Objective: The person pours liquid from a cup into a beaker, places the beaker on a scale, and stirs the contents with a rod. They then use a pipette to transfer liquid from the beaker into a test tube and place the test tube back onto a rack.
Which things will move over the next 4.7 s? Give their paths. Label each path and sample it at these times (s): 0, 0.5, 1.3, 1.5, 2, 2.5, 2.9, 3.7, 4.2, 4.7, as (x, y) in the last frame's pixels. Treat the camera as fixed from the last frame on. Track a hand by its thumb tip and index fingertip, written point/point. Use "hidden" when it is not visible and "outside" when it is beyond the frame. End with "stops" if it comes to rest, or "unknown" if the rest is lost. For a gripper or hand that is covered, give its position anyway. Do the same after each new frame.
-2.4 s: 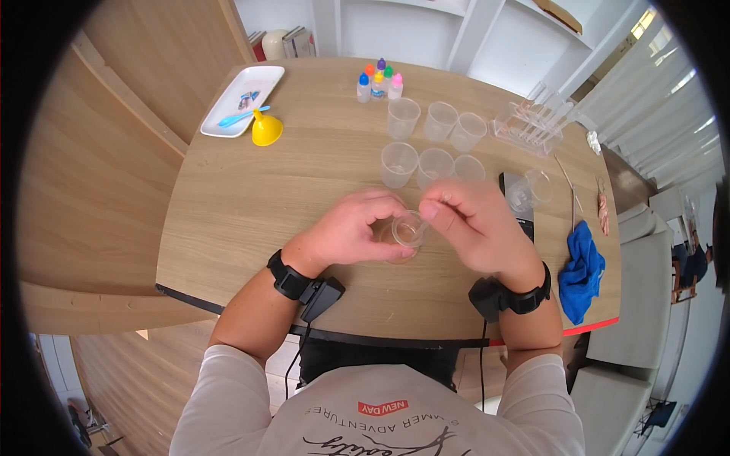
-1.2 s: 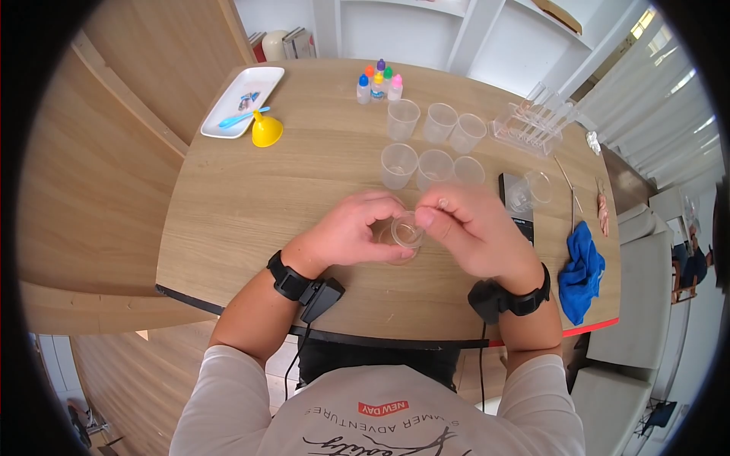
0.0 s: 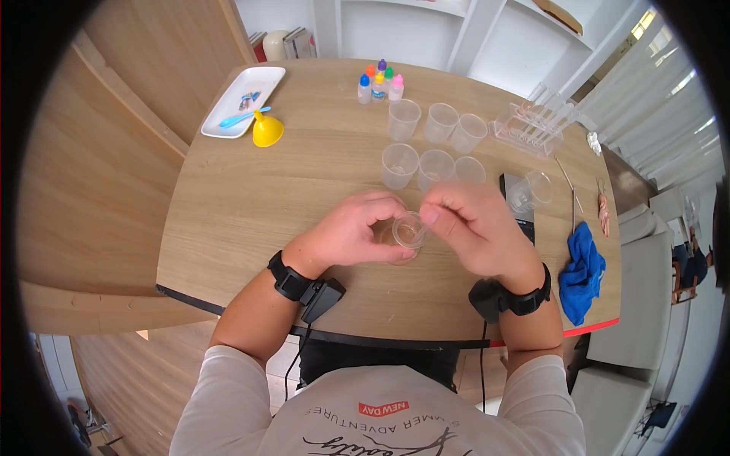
right hand: (424, 216)/(427, 217) (420, 212)/(423, 213) (427, 216)/(428, 216) (417, 221)/(418, 219) (421, 208)/(422, 208) (423, 220)/(425, 218) (425, 202)/(427, 201) (422, 224)/(423, 222) (420, 208)/(422, 209) (415, 224)/(418, 222)

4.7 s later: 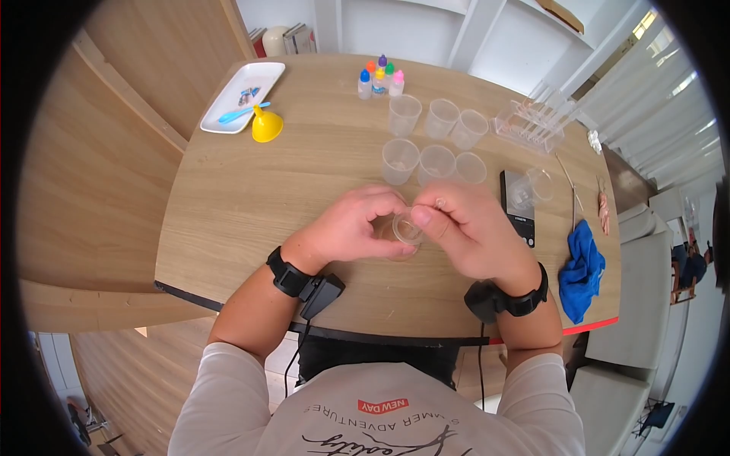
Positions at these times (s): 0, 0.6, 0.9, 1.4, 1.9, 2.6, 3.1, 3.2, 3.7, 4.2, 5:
clear glass stirring rod: (419, 222) (416, 222) (415, 216) (426, 220) (417, 216) (416, 217) (425, 222) (427, 210) (414, 216) (416, 227) (428, 214)
right hand: (416, 219)/(418, 217) (415, 216)/(416, 216) (414, 211)/(415, 212) (426, 210)/(427, 212) (418, 212)/(418, 211) (415, 213)/(417, 213) (426, 213)/(427, 215) (427, 200)/(428, 202) (413, 210)/(414, 209) (412, 223)/(415, 222) (427, 203)/(431, 206)

